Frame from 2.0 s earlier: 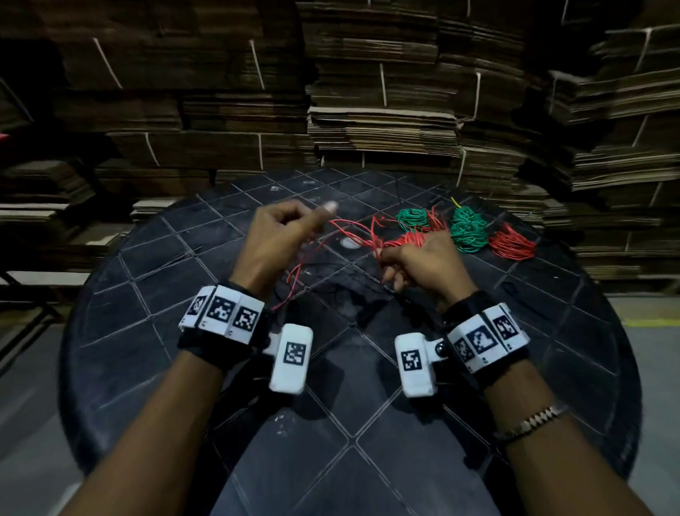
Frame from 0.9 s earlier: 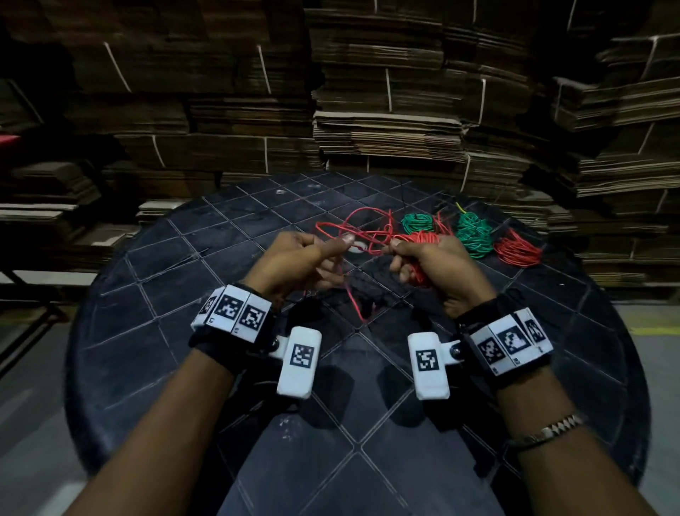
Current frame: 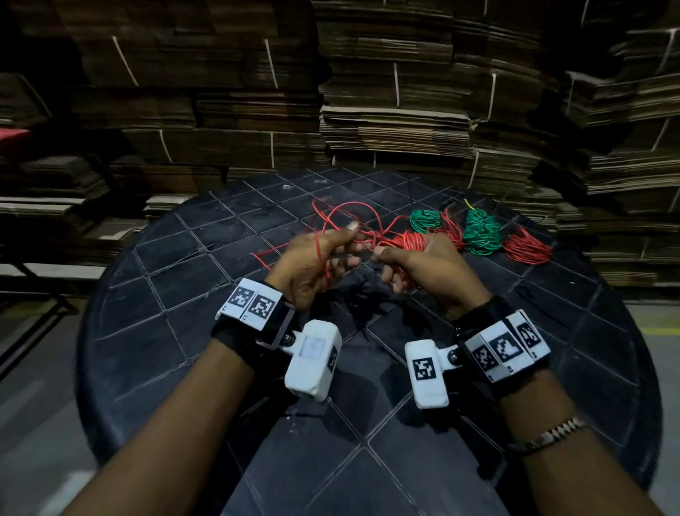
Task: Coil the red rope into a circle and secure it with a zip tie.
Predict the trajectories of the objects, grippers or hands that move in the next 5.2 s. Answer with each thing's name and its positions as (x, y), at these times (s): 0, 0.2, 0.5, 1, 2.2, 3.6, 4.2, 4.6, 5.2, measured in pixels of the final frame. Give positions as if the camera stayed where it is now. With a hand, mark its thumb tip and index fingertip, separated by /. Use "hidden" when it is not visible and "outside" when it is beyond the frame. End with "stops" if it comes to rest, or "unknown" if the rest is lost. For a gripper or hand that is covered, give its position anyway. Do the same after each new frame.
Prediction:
red rope: (391, 240) (394, 236) (401, 232) (390, 241) (410, 242) (383, 257) (404, 242) (396, 246) (391, 249)
left hand: (358, 227)/(362, 238) (347, 227)/(348, 231) (352, 232)/(350, 230) (371, 242)/(372, 242) (294, 231)/(297, 224) (292, 215)/(303, 229) (297, 201)/(264, 212) (369, 233)/(362, 258) (309, 215)/(319, 226)
right hand: (381, 250)/(379, 263) (386, 242)/(381, 257) (392, 239)/(387, 250) (374, 253)/(382, 273) (417, 242)/(414, 255) (373, 271)/(382, 281) (401, 250)/(405, 260) (381, 261)/(383, 269) (376, 265)/(385, 276)

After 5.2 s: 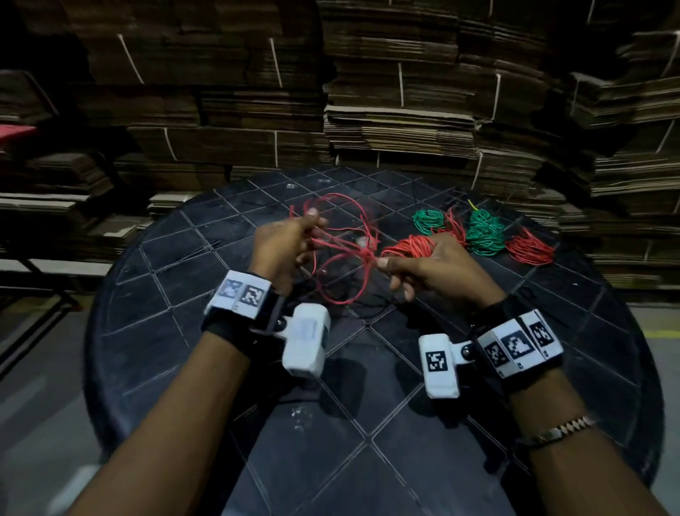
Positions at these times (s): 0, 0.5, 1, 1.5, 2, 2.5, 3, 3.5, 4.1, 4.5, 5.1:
red rope: (395, 249) (417, 244) (405, 236) (411, 233) (418, 228) (426, 225) (419, 224) (412, 234) (405, 239) (473, 215) (433, 237)
left hand: (315, 214)/(324, 225) (276, 205)/(276, 215) (356, 224)/(301, 202) (372, 243)/(350, 197) (308, 215)/(274, 182) (355, 219)/(334, 197) (384, 243)/(383, 235) (370, 226)/(372, 222) (347, 219)/(340, 223) (359, 274)/(347, 246) (355, 239)/(341, 223)
right hand: (381, 264)/(390, 275) (415, 256)/(418, 264) (389, 247)/(396, 262) (403, 242)/(392, 252) (414, 236)/(410, 245) (415, 233)/(408, 241) (399, 231)/(397, 246) (396, 247)/(394, 256) (391, 246)/(395, 259) (460, 213)/(455, 217) (421, 242)/(417, 254)

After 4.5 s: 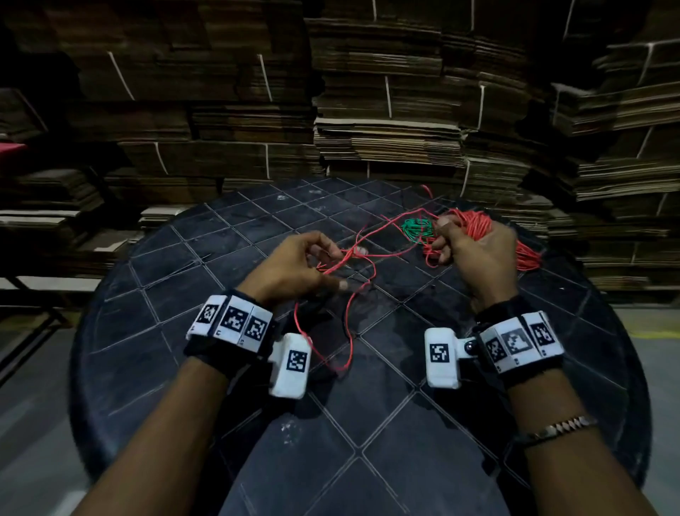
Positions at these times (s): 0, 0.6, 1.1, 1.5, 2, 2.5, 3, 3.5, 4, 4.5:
red rope: (457, 223) (420, 246) (368, 303) (427, 240) (418, 246) (391, 281) (388, 274) (447, 234) (376, 265) (365, 306)
left hand: (347, 285)/(335, 257) (342, 250)/(329, 235) (371, 249)/(361, 253) (350, 245)/(343, 254) (381, 261)/(372, 256) (366, 257)/(333, 253) (336, 228)/(317, 256) (363, 248)/(333, 280) (348, 223)/(344, 241) (357, 239)/(342, 263)
right hand: (446, 222)/(441, 226) (409, 251)/(405, 263) (354, 267)/(358, 311) (452, 197)/(424, 222) (405, 226)/(397, 223) (372, 261)/(360, 285) (397, 229)/(390, 276) (480, 196)/(461, 200) (340, 288)/(352, 284) (345, 264)/(357, 315)

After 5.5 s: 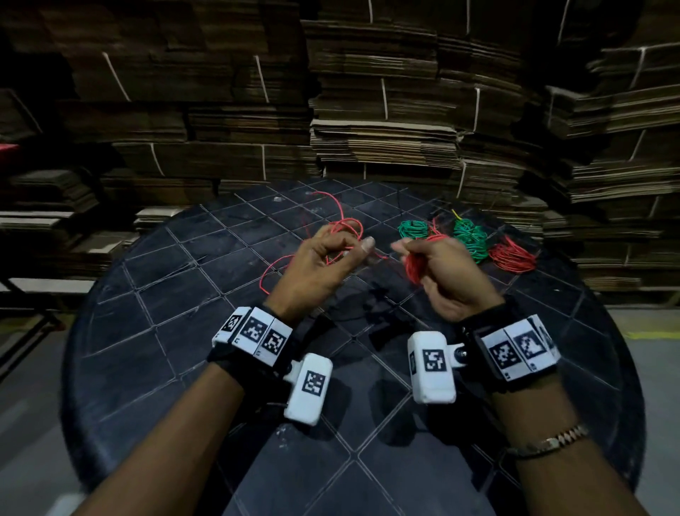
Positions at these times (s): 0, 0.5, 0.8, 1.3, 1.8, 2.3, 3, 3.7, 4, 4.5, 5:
red rope: (414, 261) (382, 282) (407, 277) (429, 267) (407, 274) (382, 287) (406, 267) (396, 275) (402, 266) (397, 259) (426, 232)
left hand: (370, 243)/(368, 264) (315, 214)/(328, 214) (308, 219)/(321, 229) (296, 193)/(315, 204) (381, 261)/(387, 229) (338, 236)/(338, 225) (314, 221)/(314, 219) (375, 269)/(383, 256) (360, 250)/(352, 241) (344, 247)/(330, 221) (340, 288)/(358, 239)
right hand: (397, 242)/(391, 244) (350, 292)/(361, 306) (388, 250)/(402, 266) (418, 239)/(422, 247) (378, 248)/(387, 273) (374, 248)/(385, 294) (407, 232)/(392, 257) (402, 219)/(402, 281) (418, 213)/(410, 279) (408, 218)/(408, 258) (446, 211)/(430, 203)

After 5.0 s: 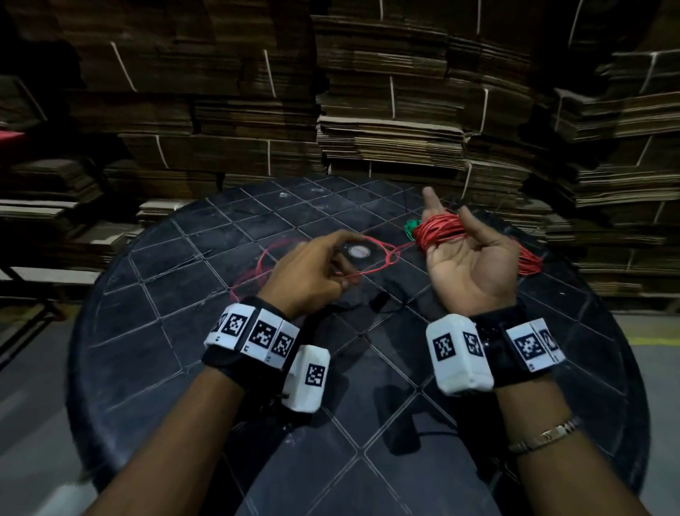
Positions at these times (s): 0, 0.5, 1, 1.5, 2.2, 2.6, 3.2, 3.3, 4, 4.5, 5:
red rope: (436, 231) (448, 251) (435, 257) (421, 237) (445, 266) (428, 263) (431, 234) (428, 234) (450, 230) (434, 243) (382, 303)
left hand: (348, 285)/(367, 236) (271, 227)/(288, 224) (313, 226)/(319, 204) (405, 272)/(399, 269) (235, 217)/(240, 221) (340, 221)/(333, 208) (388, 260)/(382, 265) (390, 245)/(379, 259) (362, 249)/(372, 245) (312, 213)/(325, 214) (310, 205)/(321, 209)
right hand: (458, 211)/(440, 202) (468, 226)/(469, 217) (446, 225)/(430, 223) (449, 214)/(430, 218) (450, 240)/(439, 234) (429, 237)/(408, 236) (453, 212)/(430, 208) (451, 211)/(422, 203) (465, 212)/(459, 199) (392, 275)/(401, 254) (362, 262)/(368, 304)

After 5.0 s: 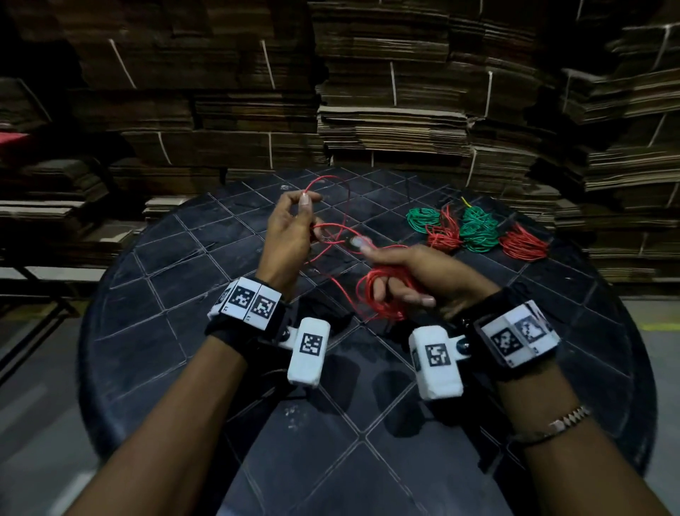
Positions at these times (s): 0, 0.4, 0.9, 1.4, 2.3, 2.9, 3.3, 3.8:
red rope: (382, 291) (467, 205) (428, 252) (400, 283) (436, 248) (423, 237) (418, 250) (446, 239)
left hand: (308, 195)/(320, 198) (322, 214)/(332, 221) (326, 196)/(340, 200) (303, 190)/(317, 192) (334, 208)/(347, 220) (326, 203)/(340, 209) (320, 201)/(335, 210) (234, 223)/(242, 211)
right hand: (361, 250)/(368, 293) (506, 178)/(494, 173) (404, 230)/(404, 245) (380, 243)/(388, 291) (422, 228)/(435, 224) (383, 255)/(403, 257) (383, 235)/(404, 284) (446, 205)/(449, 227)

